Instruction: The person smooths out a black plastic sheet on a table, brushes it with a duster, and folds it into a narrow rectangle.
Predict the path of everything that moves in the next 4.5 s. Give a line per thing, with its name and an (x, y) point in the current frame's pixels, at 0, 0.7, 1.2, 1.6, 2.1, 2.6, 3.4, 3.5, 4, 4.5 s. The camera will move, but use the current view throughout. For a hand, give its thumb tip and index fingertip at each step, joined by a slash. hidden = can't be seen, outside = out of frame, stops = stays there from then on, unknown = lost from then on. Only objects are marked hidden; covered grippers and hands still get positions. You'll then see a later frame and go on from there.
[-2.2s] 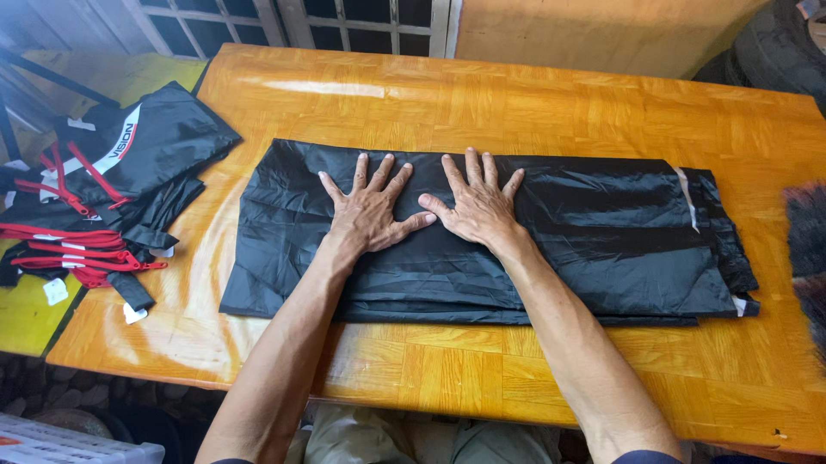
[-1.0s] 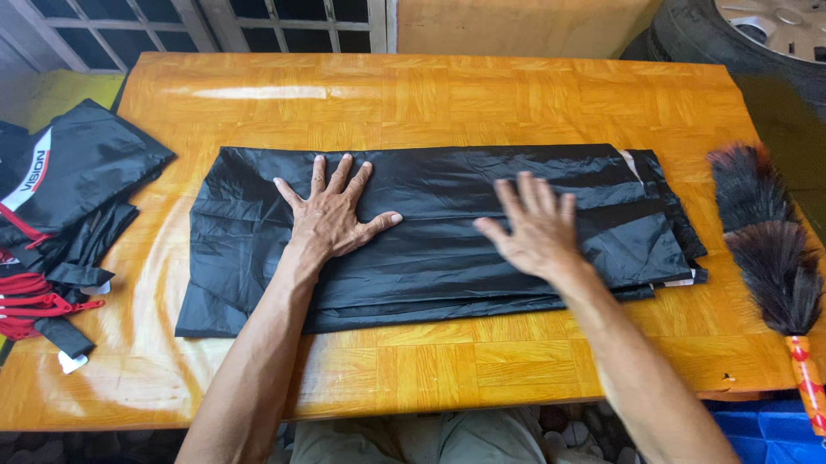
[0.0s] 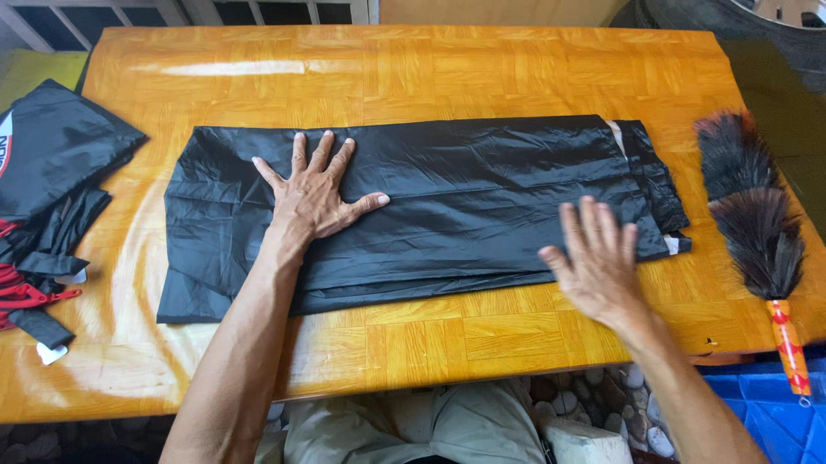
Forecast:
black plastic sheet with a pale stripe: (418, 213) (418, 213) (418, 213) (418, 213) (418, 213) (432, 218) (435, 211) stops
left hand: (390, 199)/(355, 143) (360, 181)/(348, 147) (365, 172)/(358, 139) (290, 142)/(252, 127) (311, 142)/(257, 113) (230, 130)/(205, 123) (205, 131)/(186, 126) (215, 129)/(183, 109) (342, 235)/(306, 197) (290, 236)/(249, 202)
right hand: (542, 249)/(561, 207) (360, 178)/(373, 151) (369, 165)/(373, 133) (367, 162)/(373, 135) (346, 174)/(373, 133) unknown

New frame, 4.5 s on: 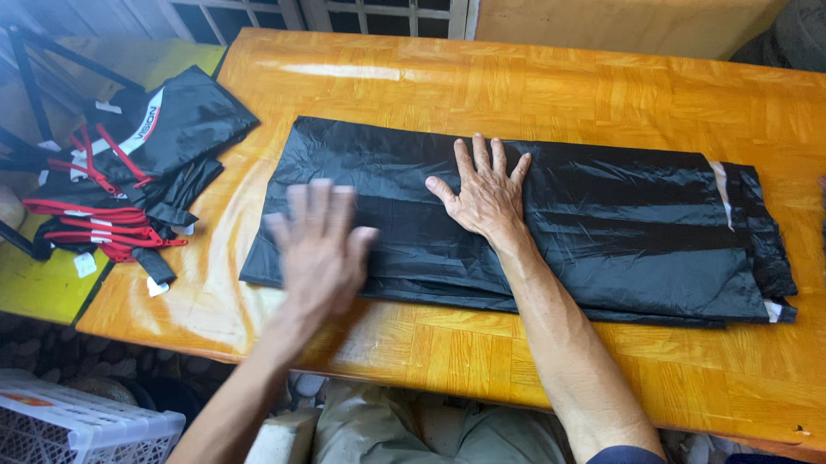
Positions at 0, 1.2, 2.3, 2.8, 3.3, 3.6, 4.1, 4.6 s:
black plastic sheet with a pale stripe: (512, 227) (512, 227) (512, 227) (512, 227) (512, 227) (512, 227) (512, 227) (488, 211)
left hand: (363, 227)/(334, 191) (464, 240)/(470, 181) (490, 252)/(471, 175) (488, 252)/(471, 176) unknown
right hand: (430, 178)/(457, 145) (440, 203)/(452, 157) (675, 251)/(719, 247) (482, 219)/(497, 176) (484, 170)/(525, 142) (516, 178)/(538, 154) (588, 158)/(631, 133) (483, 165)/(491, 135)

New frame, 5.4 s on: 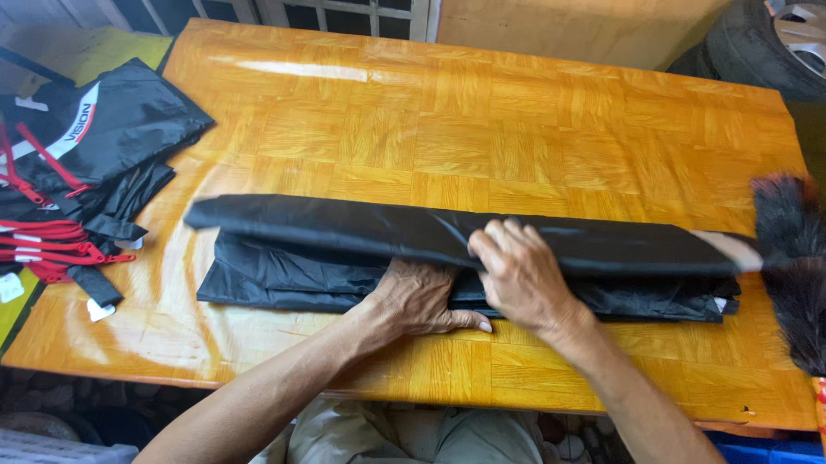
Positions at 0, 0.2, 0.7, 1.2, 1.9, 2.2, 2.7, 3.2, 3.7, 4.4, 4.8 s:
black plastic sheet with a pale stripe: (471, 258) (473, 268) (477, 270) (478, 273) (484, 274) (480, 274) (477, 272) (459, 268) (455, 270) (466, 269) (478, 270)
left hand: (489, 327)/(473, 246) (477, 328)/(445, 266) (425, 312)/(399, 254) (421, 319)/(401, 260) (377, 300)/(335, 305) (394, 301)/(385, 298) (364, 285)/(374, 258) (359, 295)/(376, 270) (368, 298)/(378, 272) (372, 302)/(381, 269) (421, 275)/(415, 244)
right hand: (483, 268)/(475, 253) (480, 290)/(469, 271) (446, 296)/(425, 251) (437, 303)/(406, 263) (432, 305)/(404, 263) (426, 303)/(406, 260) (388, 371)/(388, 326) (517, 311)/(517, 279) (674, 288)/(691, 290) (438, 265)/(450, 220) (430, 275)/(448, 221)

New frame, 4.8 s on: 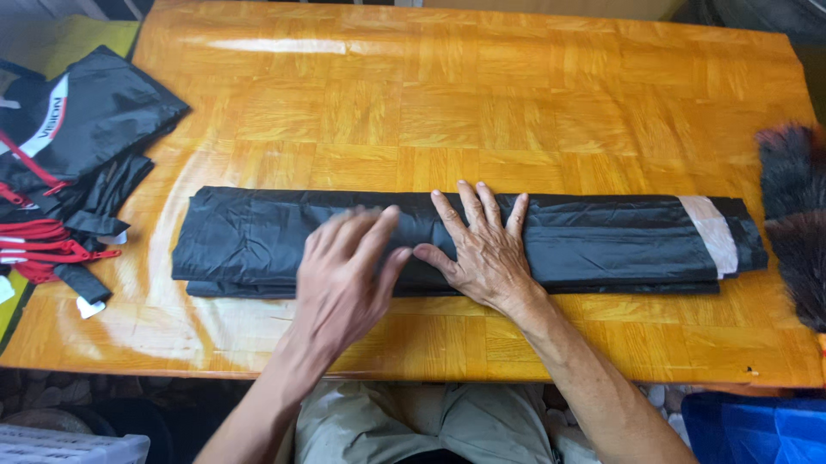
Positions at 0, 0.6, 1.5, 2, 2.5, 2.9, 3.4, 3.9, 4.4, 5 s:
left hand: (401, 253)/(393, 220) (424, 270)/(403, 208) (365, 248)/(348, 203) (341, 244)/(322, 198) (319, 239)/(300, 198) (299, 244)/(292, 199) (282, 230)/(269, 193) (275, 223)/(254, 183) (311, 251)/(268, 188) (356, 274)/(328, 187)
right hand: (417, 252)/(433, 196) (403, 240)/(414, 197) (351, 239)/(356, 200) (344, 241)/(341, 208) (316, 247)/(300, 208) (293, 236)/(286, 216) (274, 247)/(267, 215) (270, 282)/(270, 208) (329, 306)/(321, 215) (331, 296)/(318, 205)

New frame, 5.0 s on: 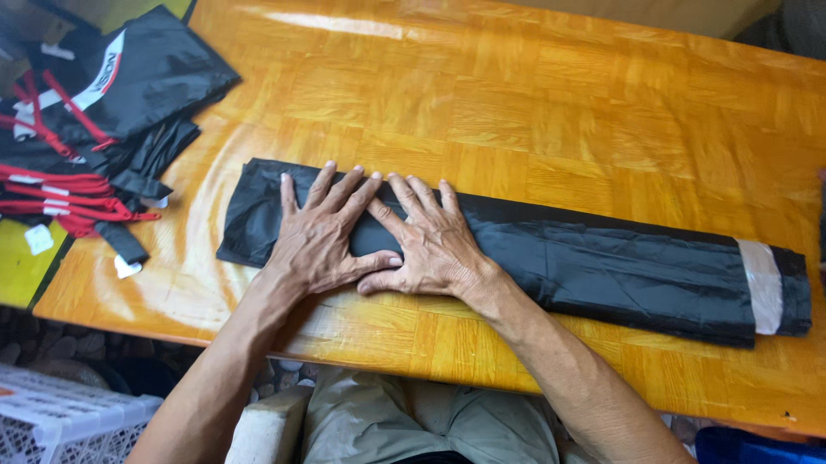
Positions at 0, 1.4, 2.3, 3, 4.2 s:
left hand: (397, 265)/(378, 173) (564, 287)/(564, 222) (673, 321)/(687, 260) (669, 322)/(699, 273) (669, 320)/(692, 272)
right hand: (369, 284)/(366, 191) (539, 303)/(578, 213) (690, 262)/(715, 228) (764, 226)/(761, 249) (727, 247)/(740, 222)

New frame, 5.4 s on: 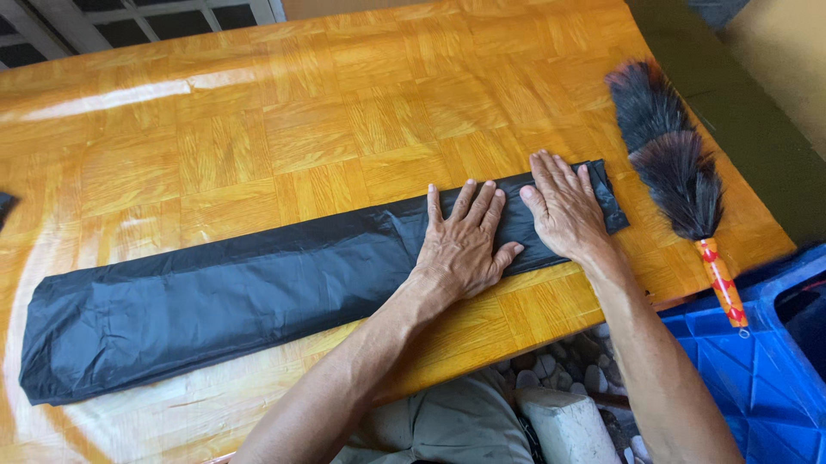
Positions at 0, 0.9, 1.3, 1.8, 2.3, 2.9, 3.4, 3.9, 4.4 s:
left hand: (519, 246)/(502, 194) (503, 255)/(481, 196) (453, 272)/(413, 210) (441, 284)/(409, 221) (444, 279)/(406, 212) (446, 279)/(405, 211) (371, 278)/(333, 225) (363, 291)/(330, 229) (360, 290)/(329, 228)
right hand: (524, 187)/(532, 156) (489, 198)/(487, 160) (479, 203)/(476, 174) (378, 239)/(381, 192) (418, 223)/(434, 172) (428, 220)/(437, 178) (411, 225)/(414, 191) (304, 277)/(318, 214) (306, 275)/(318, 219)

